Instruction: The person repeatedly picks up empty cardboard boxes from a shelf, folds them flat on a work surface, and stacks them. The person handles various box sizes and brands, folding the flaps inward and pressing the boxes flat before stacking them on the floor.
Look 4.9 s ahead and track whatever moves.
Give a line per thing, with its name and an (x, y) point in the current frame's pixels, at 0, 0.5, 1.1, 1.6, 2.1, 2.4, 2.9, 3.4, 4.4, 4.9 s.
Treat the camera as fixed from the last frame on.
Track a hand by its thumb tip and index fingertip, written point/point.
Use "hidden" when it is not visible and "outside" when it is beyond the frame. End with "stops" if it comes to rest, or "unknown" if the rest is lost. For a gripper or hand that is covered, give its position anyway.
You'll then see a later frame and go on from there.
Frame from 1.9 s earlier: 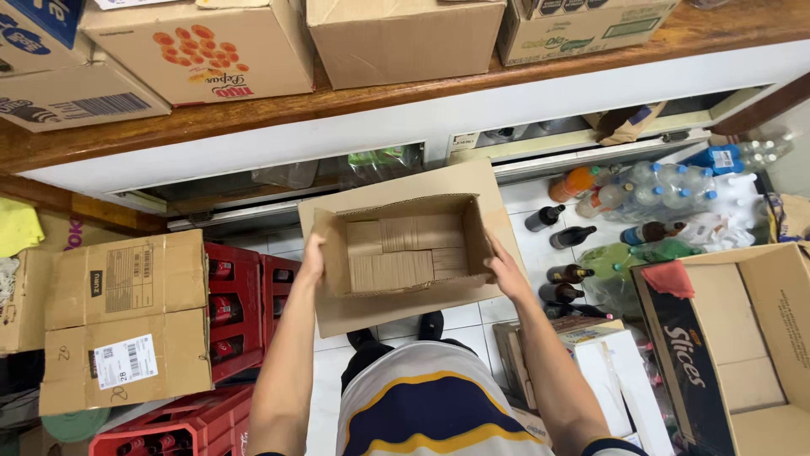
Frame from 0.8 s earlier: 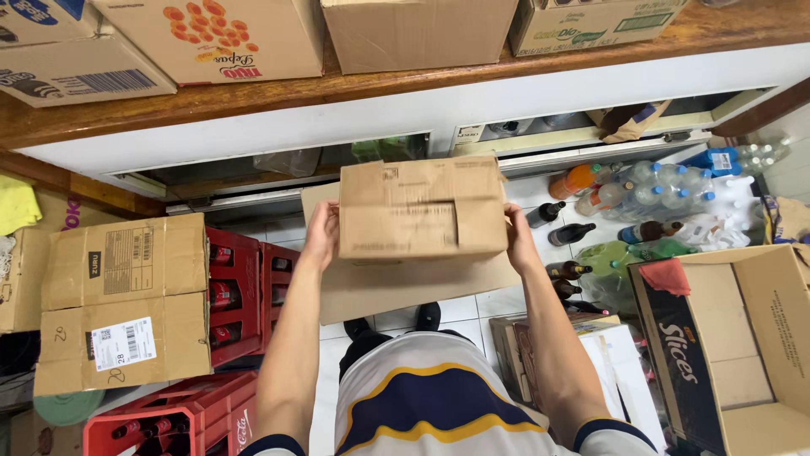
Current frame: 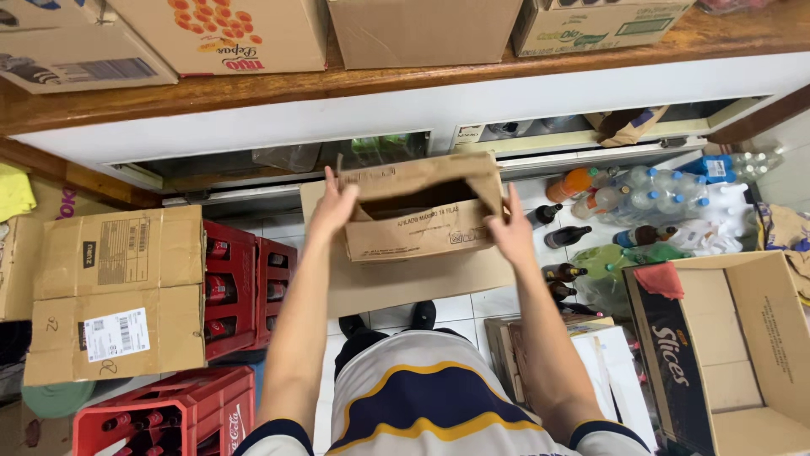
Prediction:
brown Mogul cardboard box with green logo: (421, 209) (419, 201) (424, 211) (422, 212) (370, 206) (258, 233) (119, 291) (98, 299) (102, 281) (92, 281)
left hand: (366, 191)/(332, 167) (341, 217)/(329, 176) (339, 198)/(315, 185) (344, 204)/(315, 182) (277, 212)/(234, 184) (155, 263)/(98, 253) (33, 366)/outside (64, 379)/(59, 397) (33, 297)/(11, 285) (109, 290)/(79, 268)
right hand: (487, 219)/(511, 183) (479, 255)/(502, 212) (504, 229)/(518, 217) (505, 222)/(526, 214) (468, 211)/(480, 189) (370, 208)/(374, 181) (186, 192)/(185, 169) (110, 210)/(103, 185) (172, 259)/(202, 215) (155, 320)/(135, 277)

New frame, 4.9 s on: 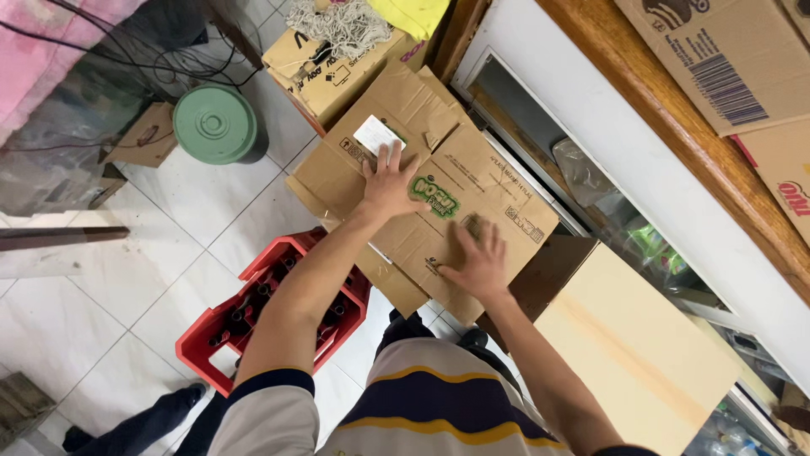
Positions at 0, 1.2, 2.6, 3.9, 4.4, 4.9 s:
cardboard box with red Triple logo: hidden hidden outside outside (640, 378) (647, 388)
left hand: (428, 209)/(419, 159) (573, 277)/(584, 238) outside (762, 371)/(755, 323) (618, 376)/(598, 342) (647, 386)/(641, 332)
right hand: (438, 271)/(456, 220) (582, 344)/(604, 334) outside (809, 454)/outside (642, 423)/(665, 408) (629, 413)/(678, 412)

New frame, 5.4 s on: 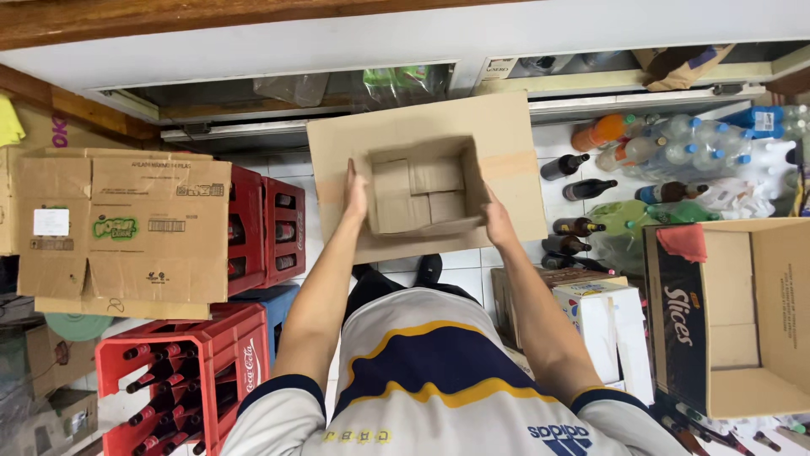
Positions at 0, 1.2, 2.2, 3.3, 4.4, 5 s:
cardboard box with red Triple logo: (424, 187) (417, 198) (425, 198) (457, 185) (399, 174) (57, 238)
left hand: (367, 174)/(348, 155) (324, 175)/(361, 177) (421, 181)/(376, 139) (399, 193)/(403, 147) (331, 160)/(298, 133) (68, 217)/(33, 205)
right hand: (484, 206)/(485, 177) (512, 169)/(477, 175) (438, 212)/(483, 159) (490, 245)/(497, 222) (509, 179)/(509, 168) (294, 189)/(306, 183)

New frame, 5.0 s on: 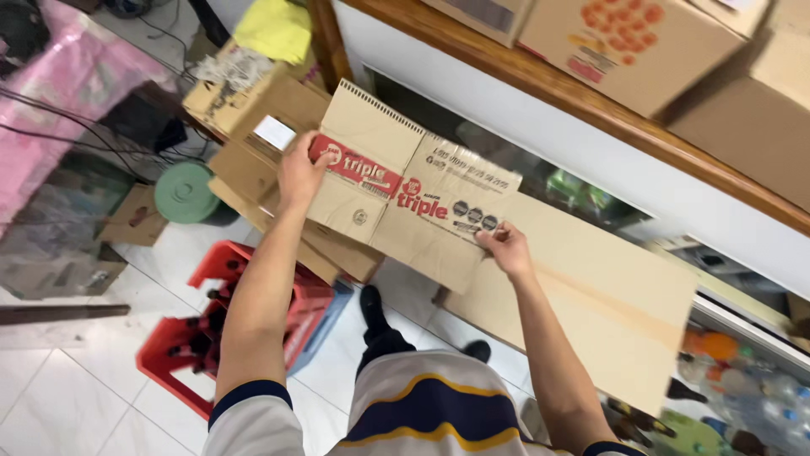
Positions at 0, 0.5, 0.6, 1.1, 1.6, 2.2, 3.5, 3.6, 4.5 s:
cardboard box with red Triple logo: (408, 187) (325, 159) (317, 156) (318, 159) (316, 165) (363, 152) stops
small tan Meta cardboard box: hidden hidden hidden hidden hidden outside outside outside (615, 272)
left hand: (335, 153)/(320, 130) (285, 125)/(271, 102) (303, 140)/(288, 110) (317, 170)/(303, 131) (357, 176)/(341, 142) (469, 152)/(465, 123) outside outside (575, 276)/(566, 242)
right hand: (478, 233)/(489, 235) (386, 206)/(403, 215) (379, 201)/(398, 199) (349, 220)/(368, 188) (434, 246)/(449, 232) (531, 206)/(537, 199) outside outside (647, 320)/(668, 308)

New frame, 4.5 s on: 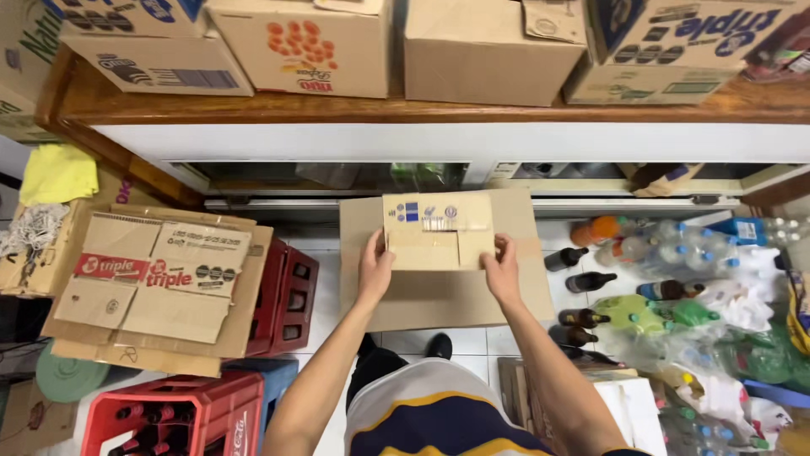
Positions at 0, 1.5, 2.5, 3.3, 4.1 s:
small tan Meta cardboard box: (438, 231) (453, 272) (465, 262) (463, 258) (471, 256)
left hand: (396, 255)/(382, 229) (382, 243)/(400, 255) (452, 259)/(413, 222) (400, 229)/(399, 226) (419, 239)/(398, 228)
right hand: (483, 254)/(496, 235) (510, 268)/(499, 259) (471, 279)/(513, 242) (523, 264)/(513, 243) (516, 276)/(522, 272)

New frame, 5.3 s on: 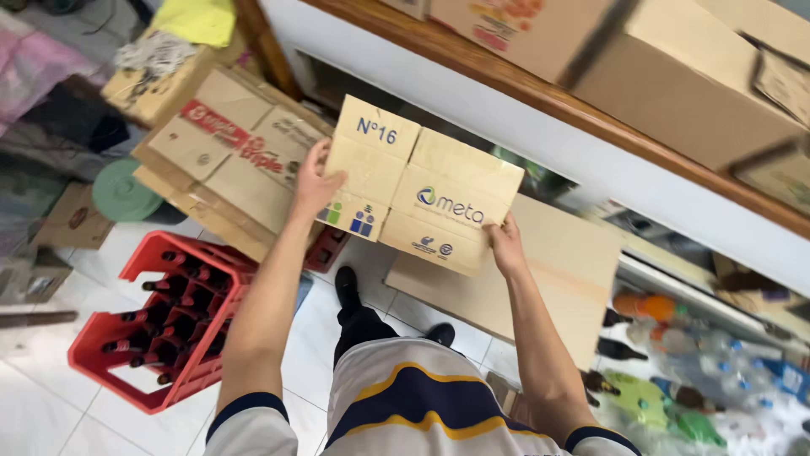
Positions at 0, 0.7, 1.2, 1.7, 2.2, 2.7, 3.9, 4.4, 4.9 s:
small tan Meta cardboard box: (418, 186) (278, 160) (265, 162) (258, 163) (258, 130) stops
white and blue Guaymallen box: hidden outside outside outside outside outside outside (581, 204) (533, 274)
left hand: (346, 176)/(328, 140) (225, 128)/(214, 105) (258, 165)/(246, 125) (265, 154)/(253, 121) (395, 162)/(390, 135) (498, 38)/outside outside (529, 205)/(516, 178) (492, 279)/(488, 243)
right hand: (486, 222)/(491, 207) (305, 186)/(344, 162) (271, 209)/(282, 176) (306, 205)/(324, 185) (438, 221)/(450, 211) (542, 103)/(557, 94) outside (619, 268)/(635, 243) (558, 320)/(579, 295)

